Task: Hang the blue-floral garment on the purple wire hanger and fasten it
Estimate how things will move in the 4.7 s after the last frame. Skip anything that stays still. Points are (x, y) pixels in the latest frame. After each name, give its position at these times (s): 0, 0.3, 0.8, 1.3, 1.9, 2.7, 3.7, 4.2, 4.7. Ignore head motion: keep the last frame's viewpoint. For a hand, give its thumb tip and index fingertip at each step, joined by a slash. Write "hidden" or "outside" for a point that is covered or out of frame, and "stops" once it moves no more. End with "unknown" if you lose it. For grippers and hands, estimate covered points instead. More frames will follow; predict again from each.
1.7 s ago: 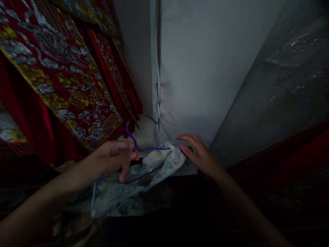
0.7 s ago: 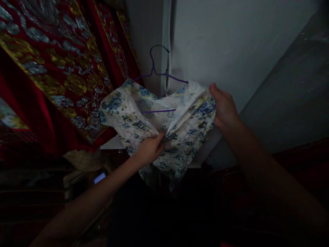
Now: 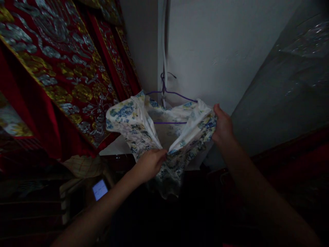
blue-floral white garment: (162, 143) (166, 146) (170, 139) (167, 138) (166, 140) (177, 140) (168, 142) (180, 143) (175, 156)
purple wire hanger: (166, 104) (164, 112) stops
left hand: (163, 158)/(167, 161) (168, 169)/(170, 175) (172, 167)/(171, 164) (180, 168)/(175, 170) (175, 170)/(173, 175) (165, 113)/(166, 116) (174, 125)/(171, 129) (163, 136)/(157, 132) (146, 125)/(145, 122)
right hand: (213, 103)/(209, 110) (219, 132)/(221, 129) (169, 168)/(167, 173) unknown

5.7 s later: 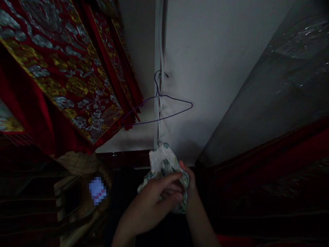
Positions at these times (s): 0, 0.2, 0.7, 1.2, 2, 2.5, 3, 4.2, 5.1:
blue-floral white garment: (166, 168) (167, 185) (164, 156) (159, 150) (164, 141) (168, 143) (167, 142) (152, 146) (155, 144)
purple wire hanger: (158, 106) (158, 106) (158, 106) (158, 106) (160, 103) (159, 103) (159, 102) (175, 112) (167, 110)
left hand: (182, 192)/(186, 177) (153, 162)/(157, 154) (143, 156)/(142, 163) (128, 142)/(128, 146) (130, 112)/(135, 109) (133, 104)/(134, 106) (136, 103)/(138, 101) unknown
right hand: (174, 167)/(161, 171) (168, 177)/(159, 163) (178, 124)/(175, 114) (174, 122)/(180, 128) (187, 119)/(197, 103) (198, 102)/(190, 111) (209, 101)/(191, 105) (185, 129)/(196, 111) (180, 154)/(176, 161)

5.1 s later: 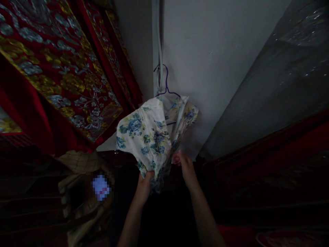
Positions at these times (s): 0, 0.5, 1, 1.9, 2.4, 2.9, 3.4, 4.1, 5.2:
blue-floral white garment: (155, 141) (155, 143) (164, 138) (163, 138) (163, 139) (163, 138) (163, 138) (163, 138) (169, 136)
left hand: (150, 170)/(150, 163) (140, 167)/(138, 162) (174, 175)/(174, 165) (168, 170)/(170, 171) (166, 171)/(169, 172) (165, 172)/(168, 172) (167, 172)/(167, 176) (166, 172)/(167, 177) (170, 100)/(168, 106)
right hand: (181, 150)/(176, 157) (171, 155)/(170, 160) (171, 161)/(173, 169) (168, 165)/(170, 167) (166, 164)/(166, 162) (164, 166)/(164, 162) (180, 159)/(179, 161) (169, 155)/(173, 166) (170, 119)/(172, 128)

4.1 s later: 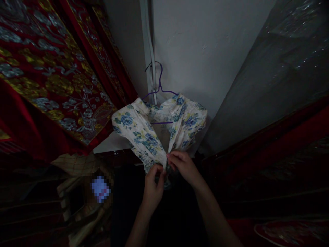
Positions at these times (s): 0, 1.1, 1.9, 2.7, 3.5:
blue-floral white garment: (159, 136) (164, 134) (168, 142) (169, 160) (161, 138)
left hand: (164, 170)/(165, 174) (162, 98)/(161, 103) (137, 142)/(141, 144) (159, 165)/(161, 167) (122, 123)/(131, 121)
right hand: (166, 152)/(170, 164) (165, 116)/(167, 126) (160, 157)/(163, 167) (167, 142)/(162, 138) (188, 120)/(194, 121)

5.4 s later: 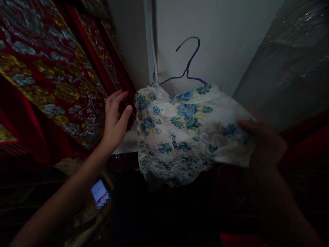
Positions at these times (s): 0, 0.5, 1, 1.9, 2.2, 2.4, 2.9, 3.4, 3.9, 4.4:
blue-floral white garment: hidden (132, 187) (158, 145) (151, 141) (150, 138) (151, 139) (154, 138) stops
purple wire hanger: hidden (137, 154) (144, 100) (153, 109) stops
left hand: (131, 105)/(130, 95) (136, 150)/(140, 155) (122, 115)/(124, 107) (159, 165)/(158, 167) (156, 167)/(154, 156) (157, 167)/(152, 152) (161, 167)/(148, 146) (162, 168)/(153, 153) (160, 168)/(160, 166) (159, 167)/(159, 165)

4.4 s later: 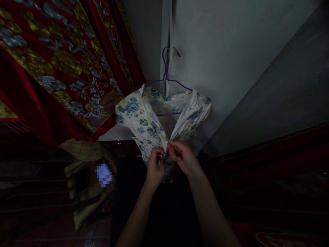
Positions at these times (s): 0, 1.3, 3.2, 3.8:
blue-floral white garment: (162, 127) (154, 130) (156, 149) (158, 143)
left hand: (164, 156)/(164, 155) (100, 87)/(109, 90) (136, 153)/(138, 145) (124, 135)/(128, 135)
right hand: (170, 140)/(168, 147) (171, 130)/(173, 138) (165, 119)/(161, 113) (177, 123)/(182, 125)

